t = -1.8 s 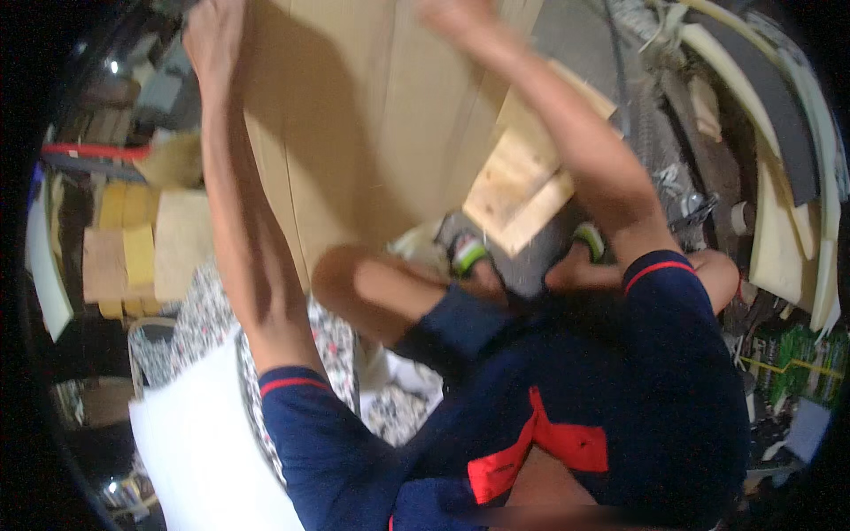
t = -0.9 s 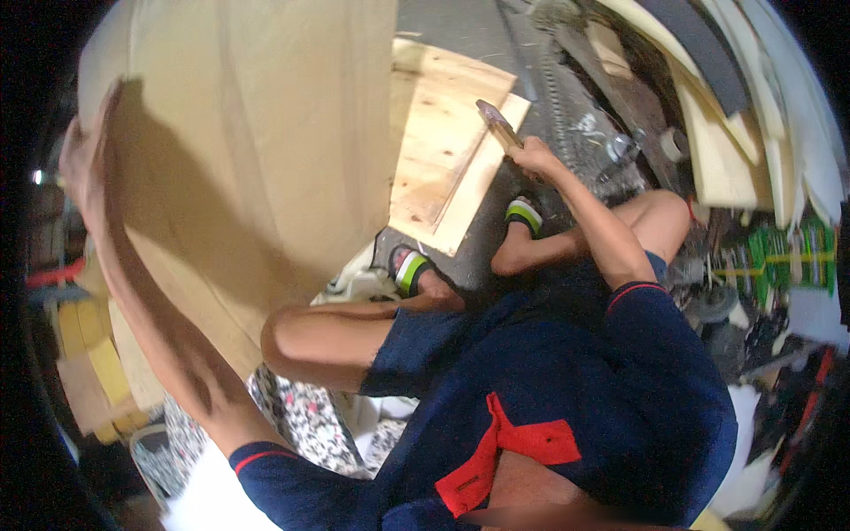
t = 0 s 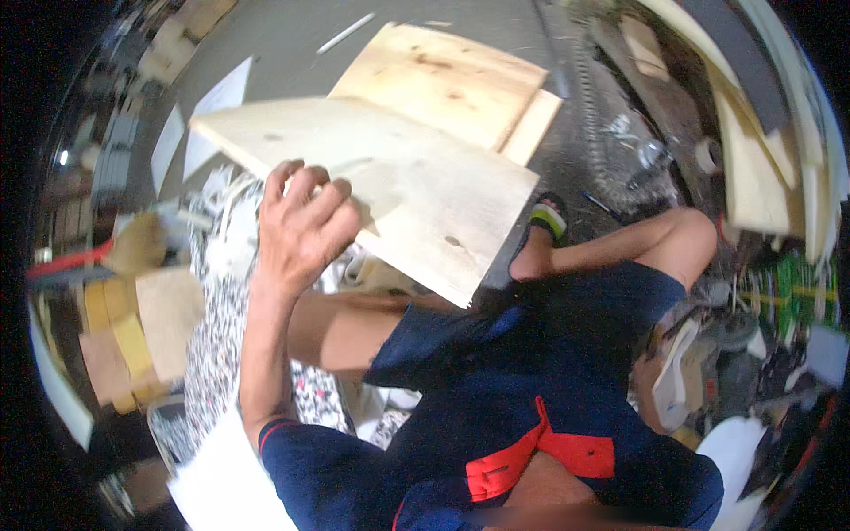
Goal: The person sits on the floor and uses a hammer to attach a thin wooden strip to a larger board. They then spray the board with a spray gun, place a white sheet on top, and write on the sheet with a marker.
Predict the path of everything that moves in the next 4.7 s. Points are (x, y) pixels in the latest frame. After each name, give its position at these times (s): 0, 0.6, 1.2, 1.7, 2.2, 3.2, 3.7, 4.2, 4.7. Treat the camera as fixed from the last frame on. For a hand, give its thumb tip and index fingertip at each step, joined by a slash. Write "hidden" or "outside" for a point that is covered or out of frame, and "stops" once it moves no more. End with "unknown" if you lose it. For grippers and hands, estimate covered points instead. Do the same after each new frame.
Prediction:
large curved plywood board: (392, 179) (335, 149) (373, 111) (419, 95) (398, 74) (364, 71) (367, 55) (371, 59) (370, 62)
metal spray gun with canister: (648, 162) (648, 162) (648, 162) (648, 162) (651, 160) (656, 157) (650, 151) (623, 121) (600, 123)
left hand: (348, 211)/(349, 199) (435, 201)/(341, 162) (562, 140)/(463, 101) (450, 140)/(403, 86) (372, 118)/(362, 120) (240, 192)/(250, 161) (194, 169)/(209, 148) (238, 73)/(220, 102) outside
right hand: (646, 348)/(656, 349) (743, 239)/(744, 231) (393, 74)/(415, 52) (369, 7)/(416, 1) outside (644, 170)/(652, 180) (666, 155)/(667, 159) (629, 130)/(640, 134) (610, 134)/(614, 136)

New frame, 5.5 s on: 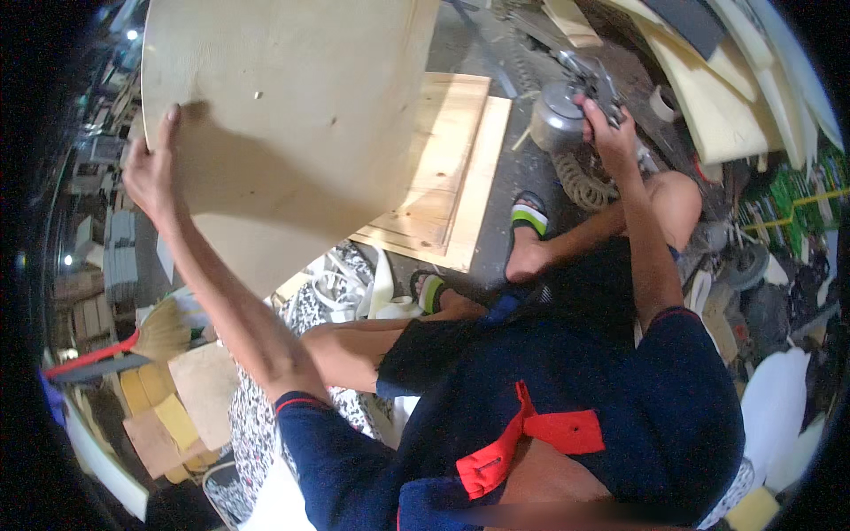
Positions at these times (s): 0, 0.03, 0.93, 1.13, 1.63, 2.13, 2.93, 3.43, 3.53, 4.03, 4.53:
large curved plywood board: (279, 119) (277, 123) (273, 152) (281, 148) (285, 150) (279, 154) (282, 163) (286, 151) (286, 148) (286, 145) (297, 155)
metal spray gun with canister: (571, 106) (569, 104) (245, 240) (233, 248) (212, 279) (217, 270) (237, 152) (270, 66) (274, 57) (366, 53) (439, 106)
left hand: (170, 108)/(166, 136) (172, 123)/(170, 147) (246, 259)/(264, 236) (255, 247)/(277, 235) (258, 266)/(282, 243) (253, 270)/(274, 246) (254, 271)/(263, 247) (253, 276)/(258, 247) (253, 276)/(258, 248) stops
right hand: (582, 102)/(578, 100) (581, 102)/(575, 100) (275, 199)/(282, 210) (237, 229)/(251, 235) (185, 282)/(216, 278) (185, 267)/(224, 255) (277, 51)/(310, 73) outside outside outside (492, 27)/(479, 62)

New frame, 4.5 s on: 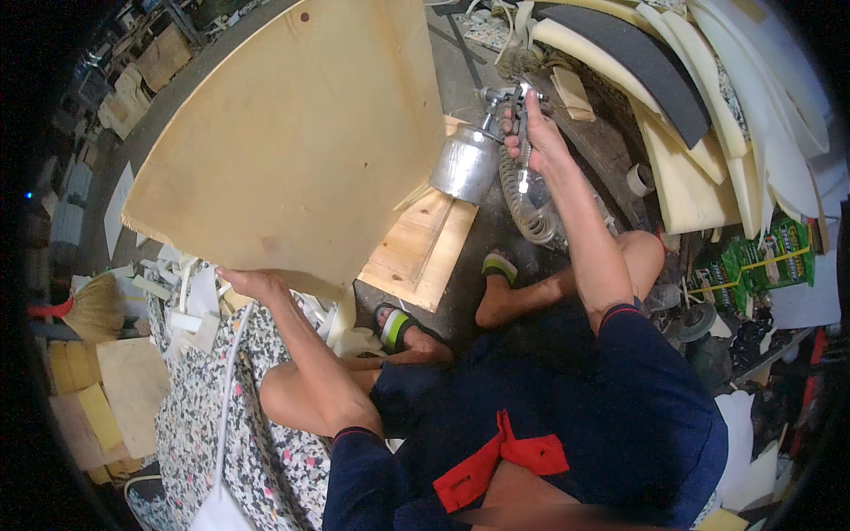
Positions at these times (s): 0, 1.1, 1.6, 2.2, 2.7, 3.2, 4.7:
large curved plywood board: (299, 153) (297, 152) (292, 145) (295, 155) (297, 154) (297, 153) (268, 198)
metal spray gun with canister: (482, 143) (353, 125) (268, 229) (350, 211) (444, 160) (465, 178) (480, 197)
left hand: (218, 265)/(223, 240) (229, 264)/(246, 242) (232, 264)/(255, 250) (229, 266)/(249, 250) (223, 271)/(233, 238) (218, 267)/(224, 236) (201, 307)/(203, 276)
right hand: (531, 87)/(505, 114) (361, 64)/(371, 89) (251, 198)/(301, 204) (356, 195)/(366, 195) (453, 134)/(456, 156) (477, 145)/(481, 174) (492, 151)/(491, 172)

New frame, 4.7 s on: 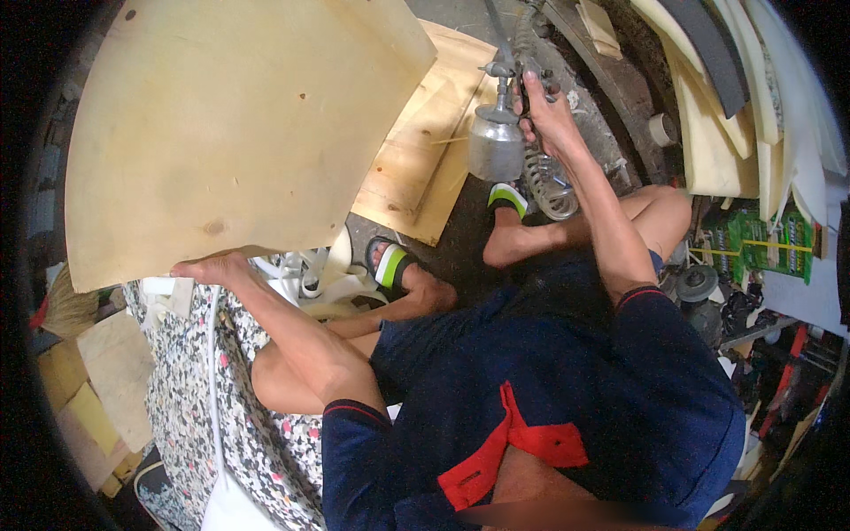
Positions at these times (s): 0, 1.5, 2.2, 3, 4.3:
large curved plywood board: (239, 126) hidden (288, 66) (300, 28) outside
metal spray gun with canister: (505, 122) (481, 134) (492, 104) (491, 91) (511, 10)
right hand: (525, 72)/(517, 95) (488, 110)/(488, 131) (503, 82)/(501, 104) (519, 51)/(499, 68) outside

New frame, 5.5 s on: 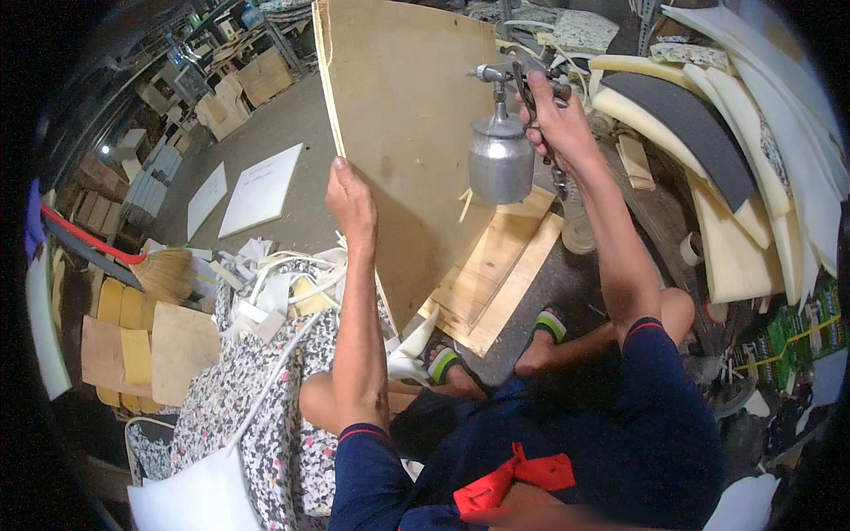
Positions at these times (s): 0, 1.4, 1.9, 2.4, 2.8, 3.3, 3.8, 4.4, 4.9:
large curved plywood board: (409, 146) (414, 196) (392, 209) (405, 200) (410, 194) (402, 191) (400, 205) (404, 201) (411, 190)
metal spray gun with canister: (509, 135) (580, 244) (494, 245) (379, 259) (333, 282) (342, 279) (408, 228) (505, 168) (539, 151)
left hand: (337, 160)/(353, 175) (438, 90)/(419, 99) (284, 134)/(302, 184) (275, 275)/(326, 267) (306, 297)/(344, 282) (308, 297)/(343, 281) (309, 298)/(341, 285) (307, 299)/(336, 288) (309, 298)/(334, 288)
right hand: (529, 73)/(520, 104) (606, 218)/(594, 233) (514, 219)/(509, 234) (377, 227)/(394, 249) (319, 259)/(343, 275) (327, 252)/(345, 262) (405, 183)/(418, 205) (523, 109)/(521, 140) (581, 90)/(563, 117)

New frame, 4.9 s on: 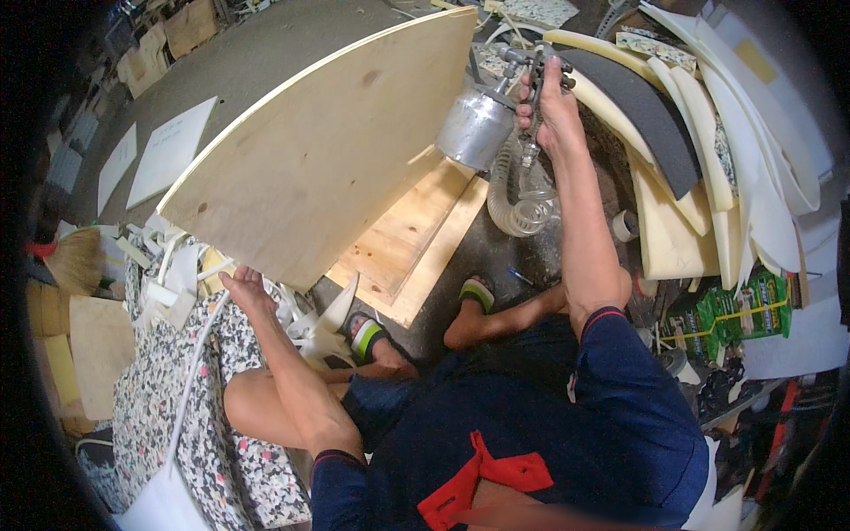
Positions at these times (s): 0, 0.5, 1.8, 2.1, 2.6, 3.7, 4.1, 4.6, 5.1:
large curved plywood board: (332, 146) (321, 162) (316, 169) (311, 170) (314, 188) (312, 188) (302, 164) (307, 155) (316, 144)
metal spray gun with canister: (491, 112) (451, 157) (338, 288) (309, 292) (338, 299) (388, 285) (365, 244) (370, 225) (454, 179)
left hand: (218, 274)/(245, 260) (228, 272)/(250, 256) (156, 255)/(198, 214) (116, 197)/(179, 177) (117, 182)/(178, 172) (125, 195)/(176, 183) (123, 209)/(177, 192) (126, 218)/(175, 199) (130, 213)/(170, 200)
right hand: (553, 57)/(524, 80) (480, 106)/(468, 132) (355, 219)/(345, 250) (328, 228)/(319, 258) (347, 243)/(343, 270) (399, 233)/(391, 256) (405, 190)/(379, 210) (381, 191)/(381, 224) (494, 132)/(466, 150)

